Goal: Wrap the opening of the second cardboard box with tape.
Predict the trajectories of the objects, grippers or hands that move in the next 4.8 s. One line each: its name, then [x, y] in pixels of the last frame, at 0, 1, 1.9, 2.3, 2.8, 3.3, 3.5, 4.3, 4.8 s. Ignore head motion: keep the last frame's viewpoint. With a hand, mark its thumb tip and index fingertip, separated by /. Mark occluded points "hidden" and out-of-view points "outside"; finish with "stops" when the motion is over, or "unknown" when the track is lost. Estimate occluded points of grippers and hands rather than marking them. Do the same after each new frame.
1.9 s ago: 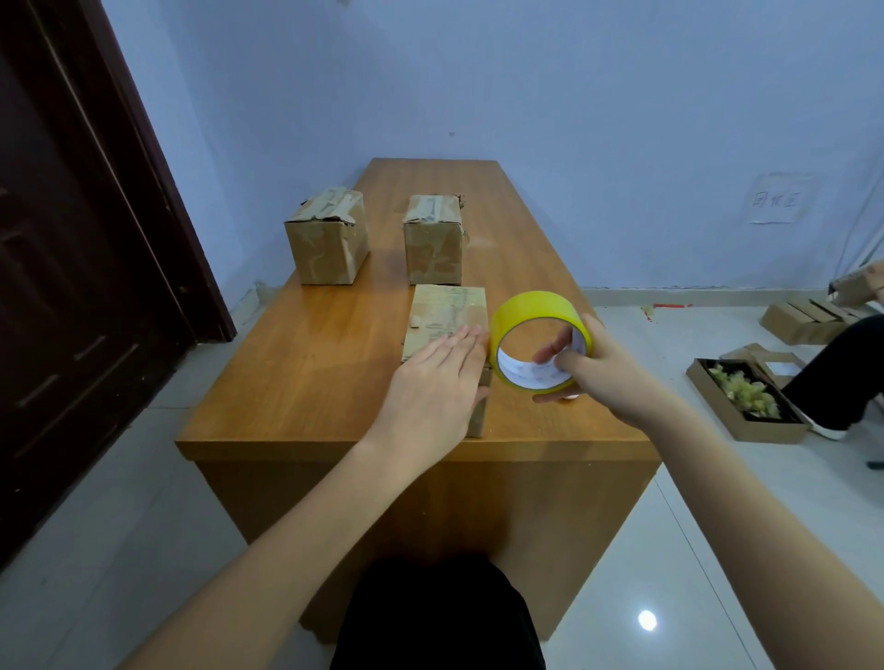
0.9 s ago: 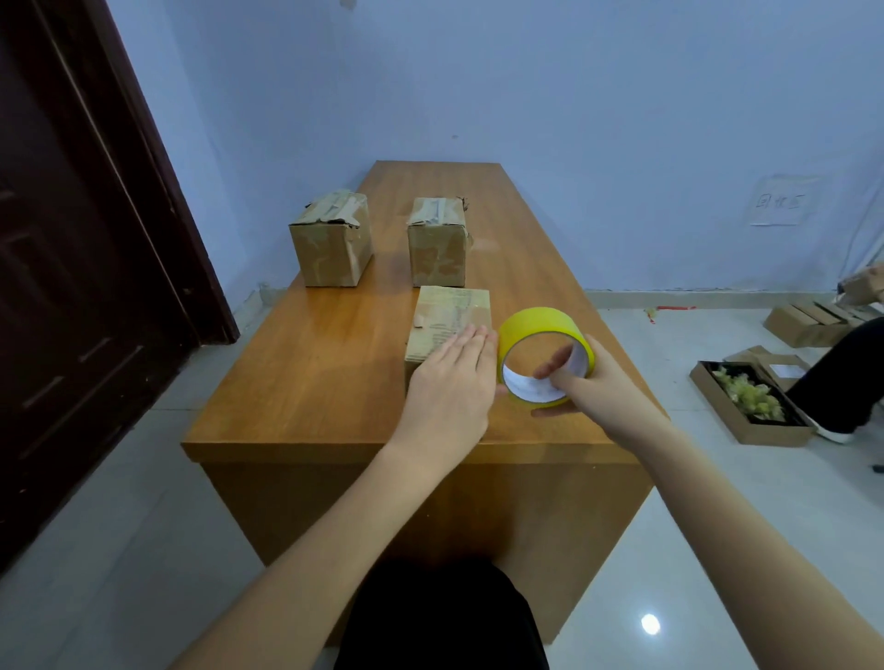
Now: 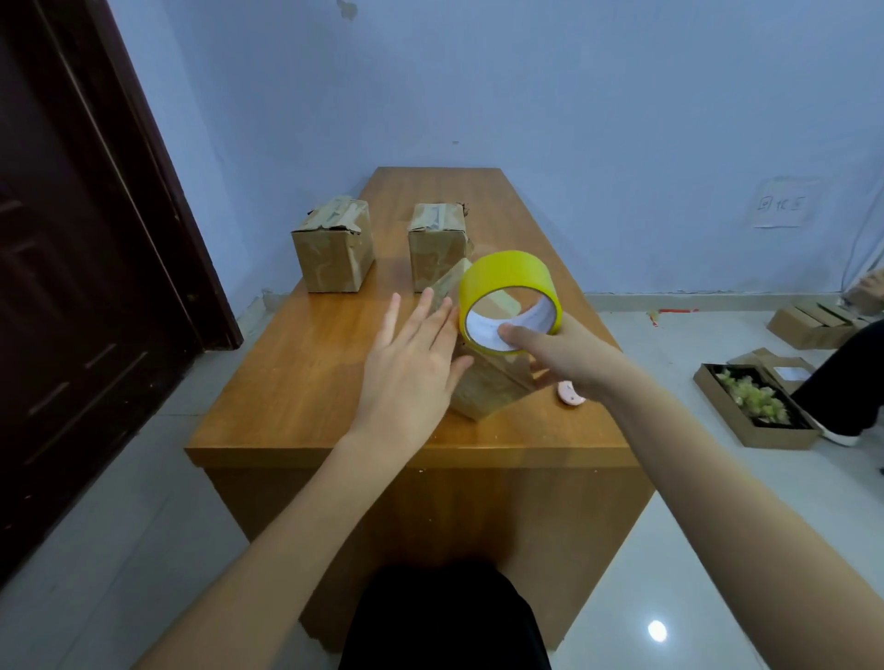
yellow tape roll: [508, 303] [462, 324] [504, 327] [512, 323] [544, 362] [542, 361] [540, 362] [530, 356] [529, 330]
small taped cardboard box: [479, 345] [455, 360] [450, 360] [451, 360] [449, 359] [447, 359] [446, 359] [436, 353] [444, 348]
left hand: [469, 350]/[451, 307] [420, 381]/[410, 354] [456, 376]/[444, 335] [453, 374]/[444, 334] [447, 380]/[444, 345] [445, 383]/[476, 342] [448, 390]/[431, 333] [479, 384]/[481, 324] [479, 377]/[474, 339]
right hand: [499, 324]/[497, 319] [474, 346]/[488, 326] [522, 339]/[515, 331] [516, 333]/[516, 327] [539, 382]/[540, 371] [538, 380]/[543, 370] [541, 380]/[543, 371] [525, 376]/[529, 364] [504, 353]/[490, 355]

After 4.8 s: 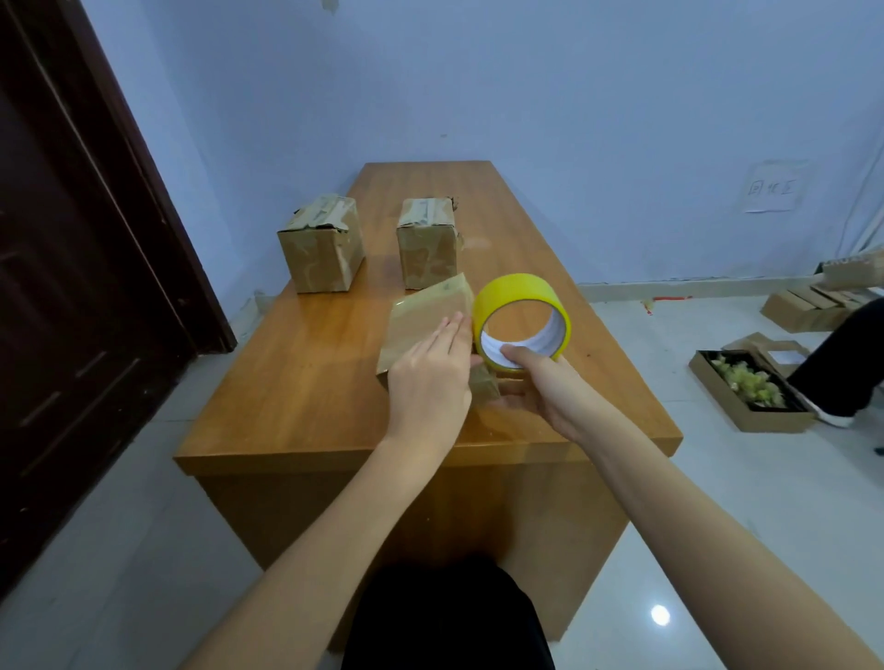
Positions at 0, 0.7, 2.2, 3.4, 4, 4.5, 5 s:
yellow tape roll: [521, 325] [462, 300] [426, 287] [465, 286] [524, 283] [542, 296] [552, 320]
small taped cardboard box: [435, 345] [452, 353] [444, 346] [468, 345] stops
left hand: [471, 375]/[465, 336] [448, 357]/[418, 317] [439, 362]/[415, 339] [469, 364]/[448, 330] [472, 365]/[453, 306] [472, 357]/[454, 297] [488, 354]/[472, 283]
right hand: [497, 349]/[482, 351] [488, 300]/[491, 302] [452, 274]/[452, 265] [482, 270]/[479, 276] [554, 275]/[545, 272] [531, 315]/[525, 311] [540, 340]/[533, 332]

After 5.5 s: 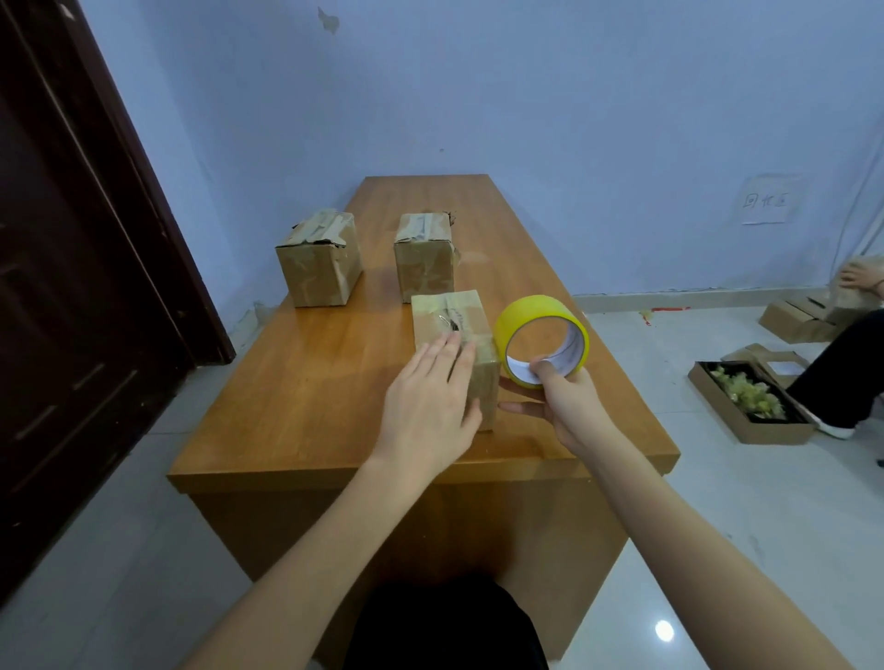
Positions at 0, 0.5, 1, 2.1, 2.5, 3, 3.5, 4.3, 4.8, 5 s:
yellow tape roll: [540, 343] [537, 346] [518, 342] [433, 336] [472, 336] [487, 334] [487, 325] [533, 384] stops
small taped cardboard box: [456, 359] [447, 360] [432, 361] [430, 381] stops
left hand: [479, 391]/[469, 334] [477, 373]/[483, 316] [460, 381]/[464, 338] [403, 416]/[383, 371] [399, 420]/[390, 369] [400, 423]/[389, 371] [402, 421]/[392, 365] [408, 413]/[403, 364] [466, 420]/[466, 361] [458, 412]/[429, 341]
right hand: [532, 364]/[519, 355] [527, 371]/[515, 361] [503, 364]/[499, 361] [445, 356]/[462, 338] [495, 341]/[485, 331] [507, 344]/[498, 334] [509, 320]/[506, 320] [559, 378]/[566, 377] [549, 379]/[557, 380] [548, 379]/[557, 381]

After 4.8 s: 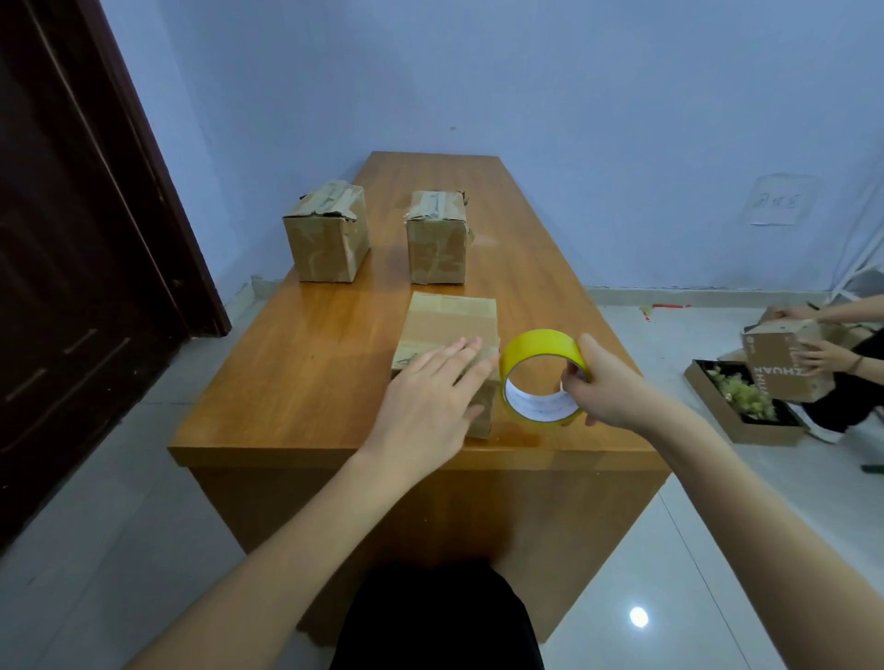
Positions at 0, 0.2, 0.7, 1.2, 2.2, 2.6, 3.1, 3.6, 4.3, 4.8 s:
yellow tape roll: [544, 377] [542, 377] [533, 378] [520, 331] [450, 307] [505, 308] [527, 315] [538, 356] [531, 367] [523, 391]
small taped cardboard box: [446, 362] [447, 363] [439, 359] [436, 340] [443, 359] [448, 357] [442, 357] [445, 358] [444, 358] [438, 356]
left hand: [480, 407]/[483, 347] [474, 399]/[446, 324] [491, 391]/[494, 318] [481, 363]/[461, 292] [418, 401]/[389, 348] [435, 384]/[415, 306] [442, 397]/[423, 320] [446, 397]/[433, 322] [490, 385]/[493, 308] [470, 374]/[480, 308]
right hand: [565, 370]/[574, 372] [563, 370]/[573, 373] [550, 383]/[553, 378] [501, 354]/[496, 349] [474, 318]/[476, 314] [527, 312]/[526, 308] [550, 310]/[541, 309] [561, 355]/[559, 351] [551, 368]/[551, 370] [541, 394]/[548, 385]

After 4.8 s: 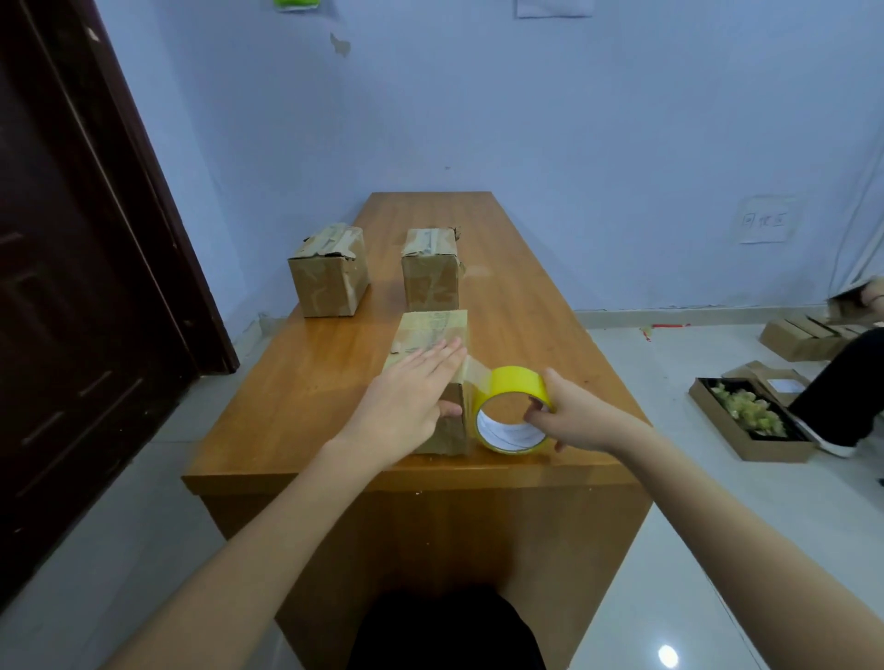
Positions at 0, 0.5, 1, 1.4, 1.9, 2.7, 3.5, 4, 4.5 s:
yellow tape roll: [512, 410] [505, 362] [442, 343] [423, 347] [472, 347] [497, 394] [496, 395] [500, 374] [491, 337]
small taped cardboard box: [430, 380] [436, 376] [419, 382] [403, 392] [403, 390] [407, 389] [408, 387] [408, 369] [431, 367]
left hand: [460, 395]/[467, 334] [443, 384]/[436, 314] [404, 385]/[397, 335] [373, 430]/[367, 386] [385, 414]/[365, 353] [408, 413]/[392, 361] [440, 413]/[420, 332] [459, 395]/[440, 324] [452, 388]/[417, 318]
right hand: [530, 413]/[537, 404] [489, 390]/[487, 382] [467, 346]/[461, 345] [451, 342]/[444, 332] [479, 374]/[474, 363] [509, 397]/[507, 401] [509, 399]/[508, 401] [487, 391]/[488, 376] [502, 356]/[495, 348]

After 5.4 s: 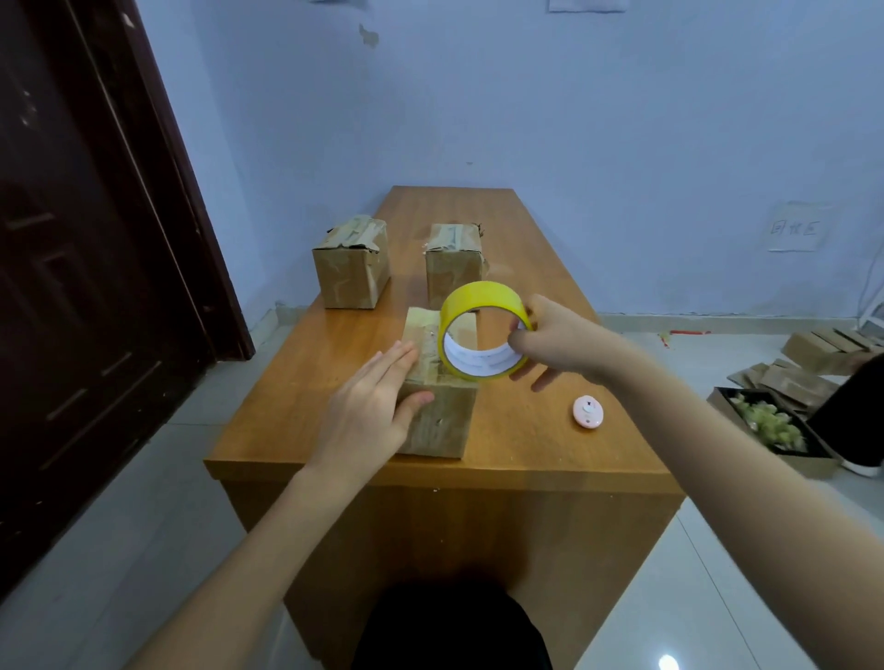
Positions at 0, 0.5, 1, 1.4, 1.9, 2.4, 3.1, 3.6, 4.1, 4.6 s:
yellow tape roll: [485, 330] [522, 364] [513, 379] [497, 336] [458, 343] [439, 347] [470, 345] [495, 349] [519, 354] [536, 409]
left hand: [424, 396]/[411, 350] [419, 400]/[405, 353] [471, 399]/[461, 331] [462, 388]/[428, 331] [423, 398]/[397, 348] [404, 419]/[387, 380] [407, 419]/[394, 372] [421, 408]/[403, 356] stops
right hand: [510, 336]/[508, 331] [538, 368]/[536, 366] [528, 391]/[526, 389] [495, 360]/[503, 340] [476, 344]/[473, 340] [461, 347]/[465, 340] [498, 345]/[490, 343] [503, 372]/[502, 364] [542, 357]/[539, 360] [553, 412]/[550, 416]

